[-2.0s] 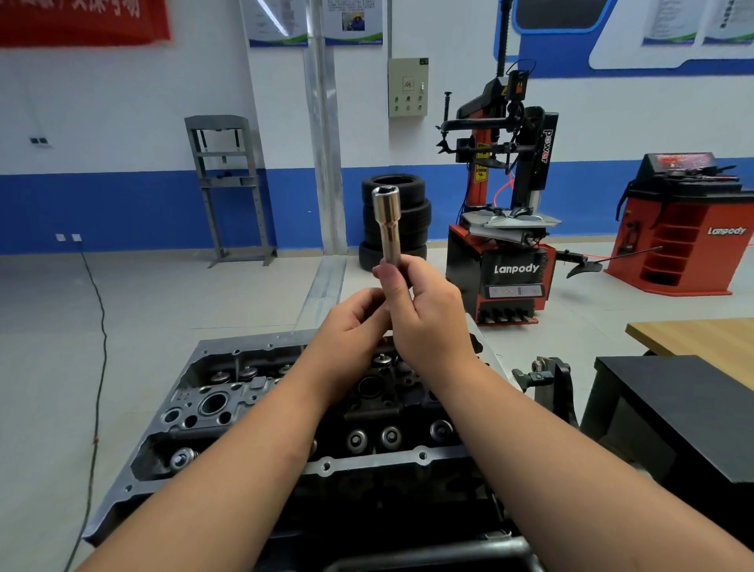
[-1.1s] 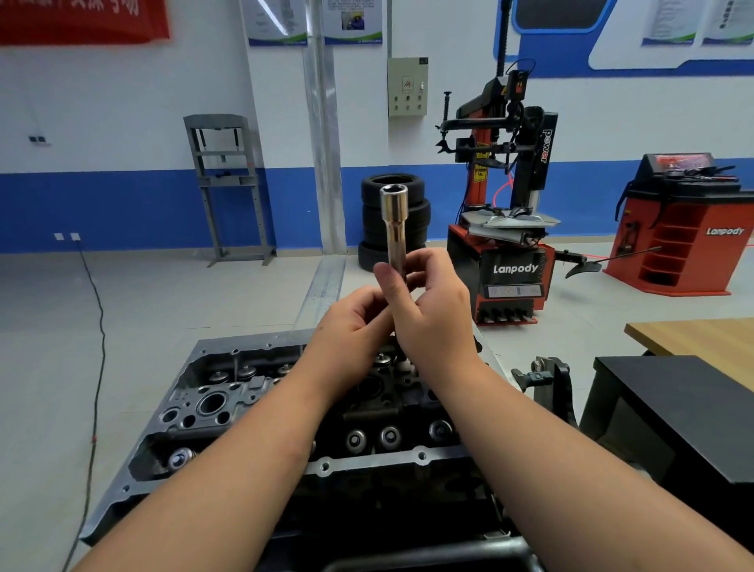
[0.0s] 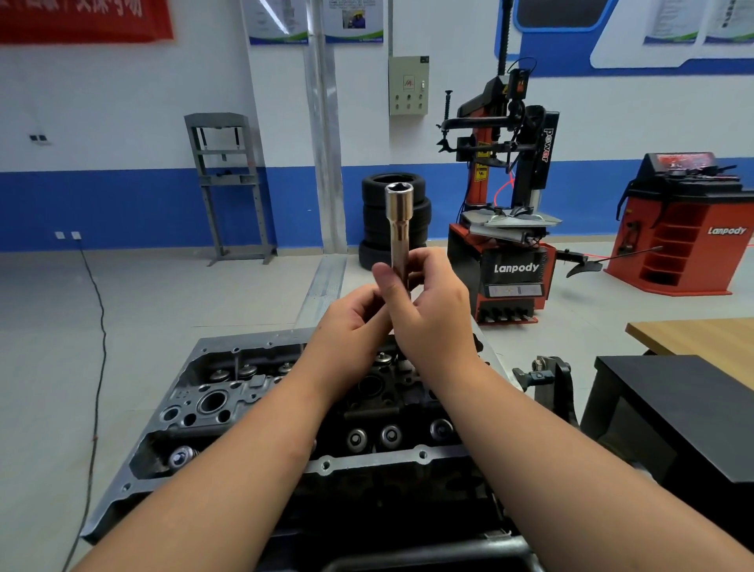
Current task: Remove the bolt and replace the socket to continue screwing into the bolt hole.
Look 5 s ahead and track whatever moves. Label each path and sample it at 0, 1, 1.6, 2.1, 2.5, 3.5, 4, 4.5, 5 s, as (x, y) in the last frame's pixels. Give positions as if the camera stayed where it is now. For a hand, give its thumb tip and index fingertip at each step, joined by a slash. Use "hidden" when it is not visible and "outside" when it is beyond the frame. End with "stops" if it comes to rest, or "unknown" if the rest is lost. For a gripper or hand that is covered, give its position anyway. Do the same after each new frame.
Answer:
right hand: (376, 266)/(392, 267) (385, 262)/(381, 261) (372, 267)/(388, 258) (370, 267)/(387, 258) (390, 261)/(382, 263) (381, 262)/(386, 263) stops

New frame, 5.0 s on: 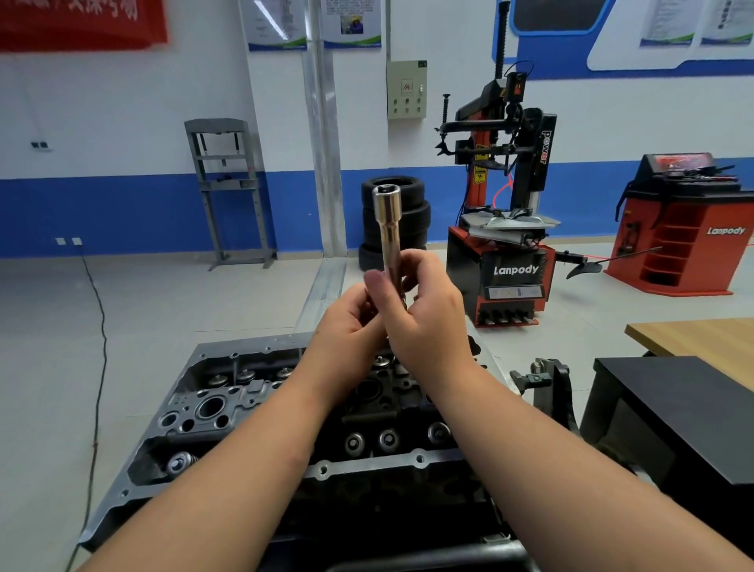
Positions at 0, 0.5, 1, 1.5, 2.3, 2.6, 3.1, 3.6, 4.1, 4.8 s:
right hand: (372, 269)/(381, 268) (365, 271)/(381, 265) (368, 269)/(385, 265) (372, 267)/(383, 271) (386, 264)/(382, 278) (372, 269)/(385, 269) (377, 263)/(385, 264) (385, 264)/(380, 269) (388, 262)/(384, 270) (378, 267)/(388, 273)

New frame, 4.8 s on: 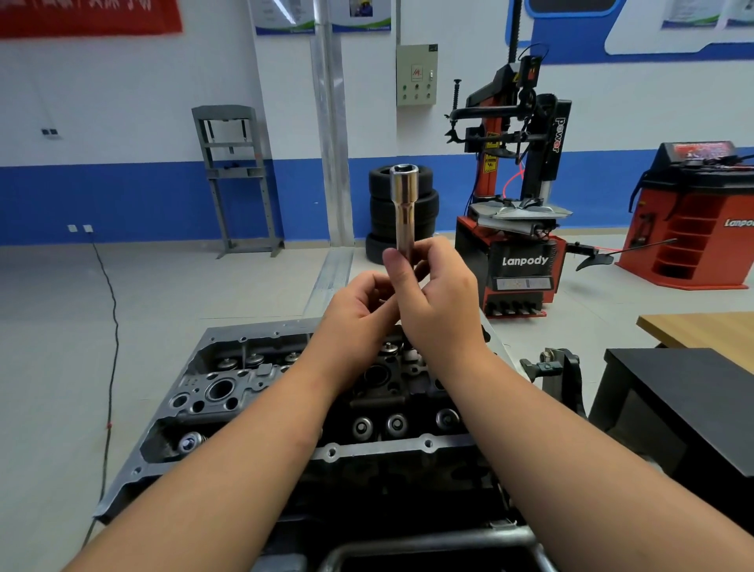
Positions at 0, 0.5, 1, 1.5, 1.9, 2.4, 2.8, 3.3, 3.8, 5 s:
right hand: (389, 251)/(398, 257) (388, 253)/(393, 258) (396, 247)/(396, 253) (395, 249)/(399, 256) (382, 253)/(394, 252) (382, 252)/(392, 252) (397, 248)/(390, 253) (392, 249)/(388, 263) (396, 247)/(386, 269) (400, 246)/(388, 260)

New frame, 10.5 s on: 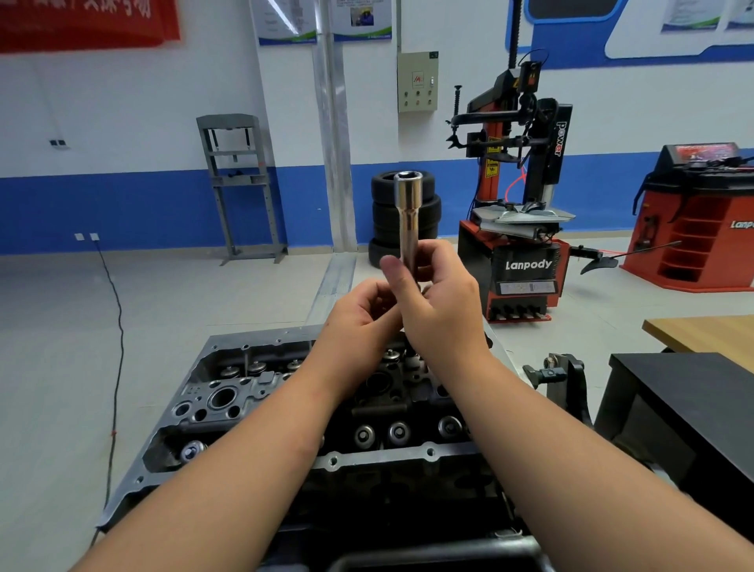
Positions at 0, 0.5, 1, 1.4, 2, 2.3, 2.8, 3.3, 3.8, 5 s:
left hand: (415, 294)/(417, 291) (419, 293)/(417, 289) (415, 295)/(419, 285) (415, 299)/(420, 283) (407, 284)/(426, 280) (415, 296)/(420, 273) (413, 295)/(417, 279) (415, 295)/(420, 279) (415, 299)/(422, 275) (407, 278)/(429, 272)
right hand: (387, 255)/(397, 256) (384, 256)/(399, 259) (386, 261)/(391, 266) (382, 263)/(397, 267) (387, 264)/(384, 272) (381, 266)/(394, 266) (383, 264)/(395, 267) (384, 263)/(394, 268) (379, 267)/(396, 267) (395, 254)/(386, 269)

